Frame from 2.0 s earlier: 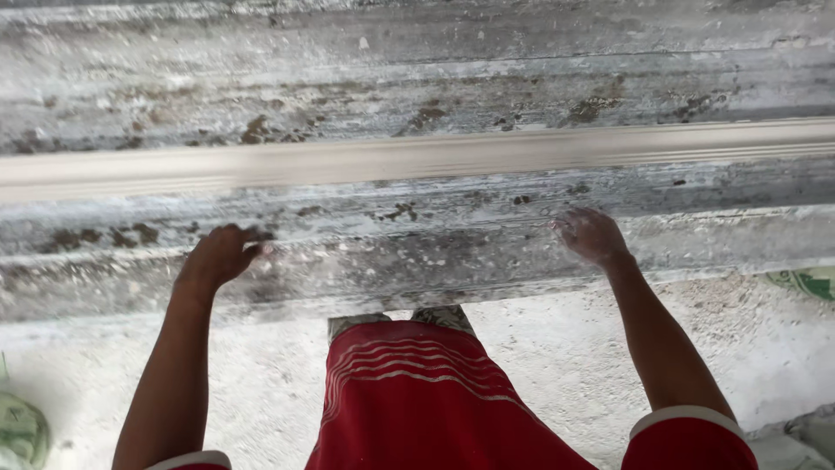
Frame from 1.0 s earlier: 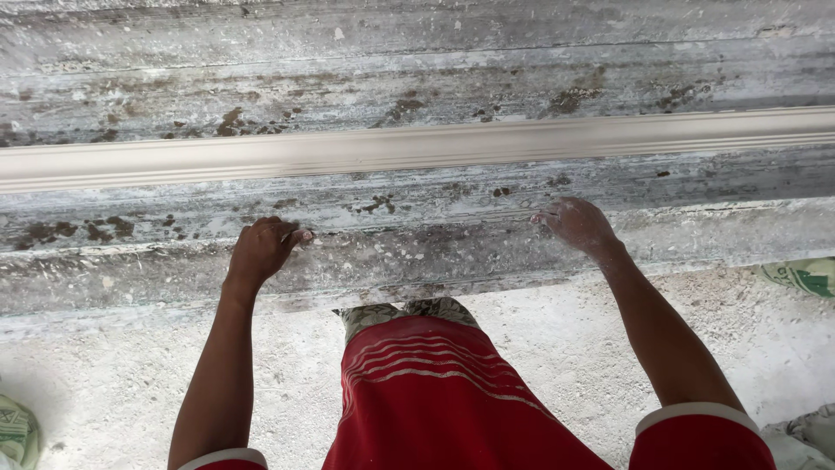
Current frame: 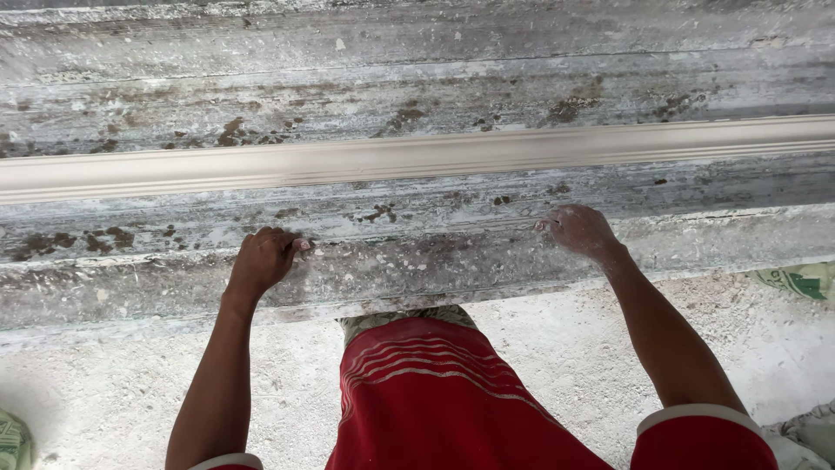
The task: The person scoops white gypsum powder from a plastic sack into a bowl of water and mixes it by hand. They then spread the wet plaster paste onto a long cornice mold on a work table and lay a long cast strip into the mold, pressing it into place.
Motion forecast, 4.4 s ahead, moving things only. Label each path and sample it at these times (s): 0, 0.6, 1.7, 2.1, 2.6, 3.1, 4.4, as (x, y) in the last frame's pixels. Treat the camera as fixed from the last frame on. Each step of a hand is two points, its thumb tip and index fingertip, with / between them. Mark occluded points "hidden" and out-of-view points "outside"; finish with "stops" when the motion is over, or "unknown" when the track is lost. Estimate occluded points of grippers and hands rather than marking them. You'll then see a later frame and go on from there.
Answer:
long gray cornice mold: (424, 265) (431, 257) (420, 51) (417, 51) (417, 50) (410, 42) (410, 42)
left hand: (300, 241)/(296, 241) (293, 230)/(291, 230) (281, 61)/(265, 48) (295, 58)/(276, 48) (296, 37)/(278, 23) (333, 87)/(304, 52) (285, 234)/(255, 221)
right hand: (551, 223)/(552, 219) (574, 213)/(573, 212) (588, 39)/(591, 37) (549, 49)/(562, 43) (552, 37)/(571, 30) (463, 137)/(460, 142) (533, 225)/(530, 223)

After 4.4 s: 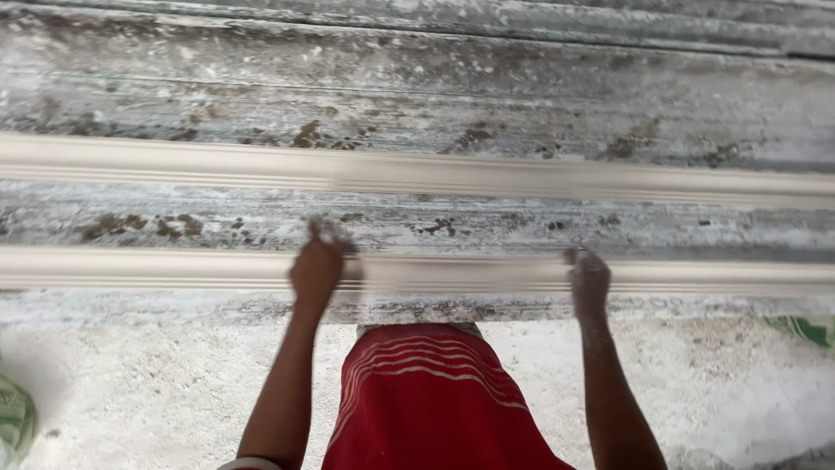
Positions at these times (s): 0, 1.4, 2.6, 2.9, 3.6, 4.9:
long white plaster cornice strip: (450, 274) (439, 287) (455, 280) (459, 258) (459, 178) (455, 188)
long white plaster cornice strip: (463, 175) (463, 175) (463, 175) (463, 175) (463, 175) (458, 193)
left hand: (337, 236)/(308, 221) (220, 268)/(153, 277) (207, 276)/(157, 283) (207, 251)/(155, 255) (214, 175)/(173, 174) (225, 157)/(152, 171)
right hand: (572, 252)/(568, 250) (626, 274)/(670, 268) (698, 280)/(710, 273) (702, 263)/(713, 258) (696, 191)/(700, 192) (663, 186)/(700, 180)

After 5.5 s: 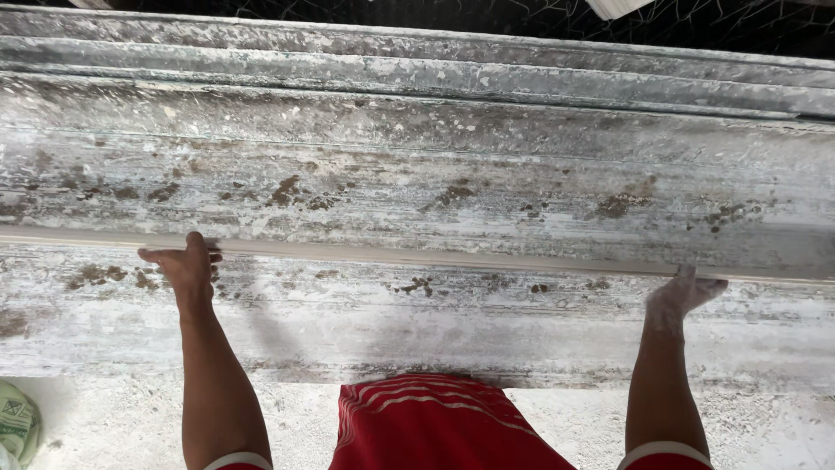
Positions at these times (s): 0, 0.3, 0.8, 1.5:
long white plaster cornice strip: (437, 258) (438, 269) (444, 267) (455, 293)
long white plaster cornice strip: (437, 253) (439, 263) (444, 257) (459, 293)
left hand: (195, 235)/(138, 253) (190, 242)/(136, 263) (187, 241)/(138, 253) (180, 268)/(145, 273)
right hand: (689, 260)/(732, 264) (683, 274)/(730, 280) (734, 276)/(773, 289) (762, 300)/(787, 312)

